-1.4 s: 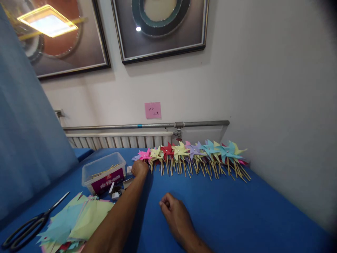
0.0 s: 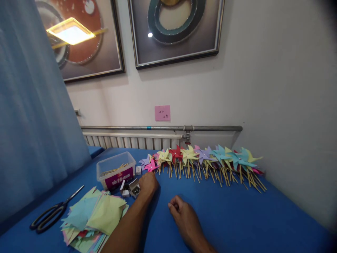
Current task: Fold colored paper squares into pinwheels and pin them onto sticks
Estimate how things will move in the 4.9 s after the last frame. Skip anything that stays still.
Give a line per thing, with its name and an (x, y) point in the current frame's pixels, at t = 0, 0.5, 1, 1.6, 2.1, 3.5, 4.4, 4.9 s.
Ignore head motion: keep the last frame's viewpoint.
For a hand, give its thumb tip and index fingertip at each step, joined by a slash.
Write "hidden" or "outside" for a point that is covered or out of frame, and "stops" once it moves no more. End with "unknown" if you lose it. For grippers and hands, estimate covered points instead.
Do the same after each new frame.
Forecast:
pink paper pinwheel on a stick: (151, 167) (152, 155) (152, 158) stops
pale yellow paper square: (106, 214) (106, 214) (106, 214) (106, 214) (112, 212) (179, 194) (175, 200) (175, 202)
left hand: (152, 179)/(152, 179) (150, 168)/(148, 168) (164, 200)/(162, 200) (96, 218)/(102, 204) (106, 224)/(111, 203) (169, 185)/(174, 193) (167, 183)/(167, 192) (171, 191)/(169, 190)
right hand: (170, 203)/(171, 209) (171, 203)/(171, 209) (170, 203)/(170, 209) (168, 202)/(170, 209) (167, 203)/(170, 210) (185, 188)/(177, 188) (177, 194)/(175, 192) (175, 195)/(173, 193)

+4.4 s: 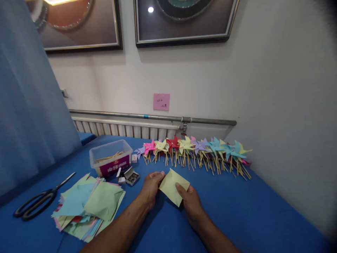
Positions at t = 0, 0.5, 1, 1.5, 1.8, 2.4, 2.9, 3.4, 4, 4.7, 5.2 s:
left hand: (167, 171)/(166, 179) (171, 179)/(168, 178) (165, 185)/(171, 186) (168, 186)/(171, 185) (172, 183)/(168, 186) (173, 186)/(168, 188) (171, 184)/(166, 186) (171, 185)/(166, 187) stops
right hand: (175, 181)/(173, 179) (174, 182)/(171, 181) (178, 179)/(172, 182) (173, 184)/(172, 182) (172, 184)/(171, 181) (172, 184)/(170, 181) (174, 182)/(171, 180) (182, 176)/(172, 176) (176, 180)/(173, 183) (173, 184)/(174, 186) (173, 185)/(175, 186)

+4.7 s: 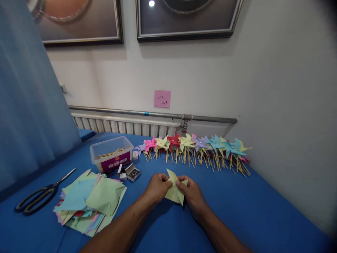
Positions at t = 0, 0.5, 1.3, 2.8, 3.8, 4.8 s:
right hand: (175, 179)/(176, 181) (174, 180)/(176, 182) (174, 182)/(175, 181) (176, 178)/(177, 178) (180, 177)/(180, 175) (179, 177)/(182, 168)

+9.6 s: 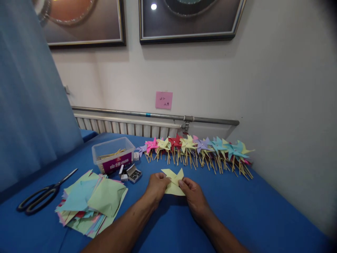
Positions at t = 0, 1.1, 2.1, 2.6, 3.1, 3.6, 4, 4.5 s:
pale yellow paper square: (174, 183) (179, 189) (176, 186) stops
left hand: (173, 178)/(168, 181) (178, 183)/(172, 187) (174, 182)/(170, 184) (175, 182)/(172, 185) (176, 181)/(171, 184) stops
right hand: (178, 179)/(176, 185) (179, 178)/(177, 179) (179, 181)/(181, 187) (178, 183)/(180, 188) (179, 179)/(181, 177) (177, 180)/(175, 179) stops

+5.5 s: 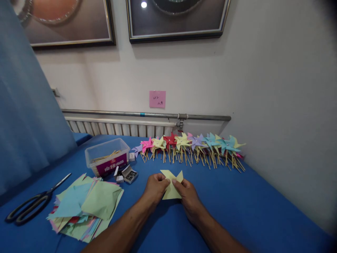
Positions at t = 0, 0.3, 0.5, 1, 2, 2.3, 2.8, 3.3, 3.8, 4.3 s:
pale yellow paper square: (172, 185) (172, 185) (172, 185) (177, 180) (178, 179) (176, 179) (175, 179) stops
left hand: (172, 179)/(166, 183) (170, 180)/(166, 183) (170, 180)/(166, 183) (172, 178)/(169, 179) (172, 185)/(176, 185) (171, 184)/(174, 187) (168, 183)/(169, 187) (166, 183)/(167, 187) (168, 184)/(169, 188) (164, 177)/(166, 178)
right hand: (172, 178)/(169, 177) (172, 178)/(169, 178) (172, 178)/(169, 178) (177, 173)/(176, 174) (175, 175)/(174, 179) (174, 176)/(172, 177) stops

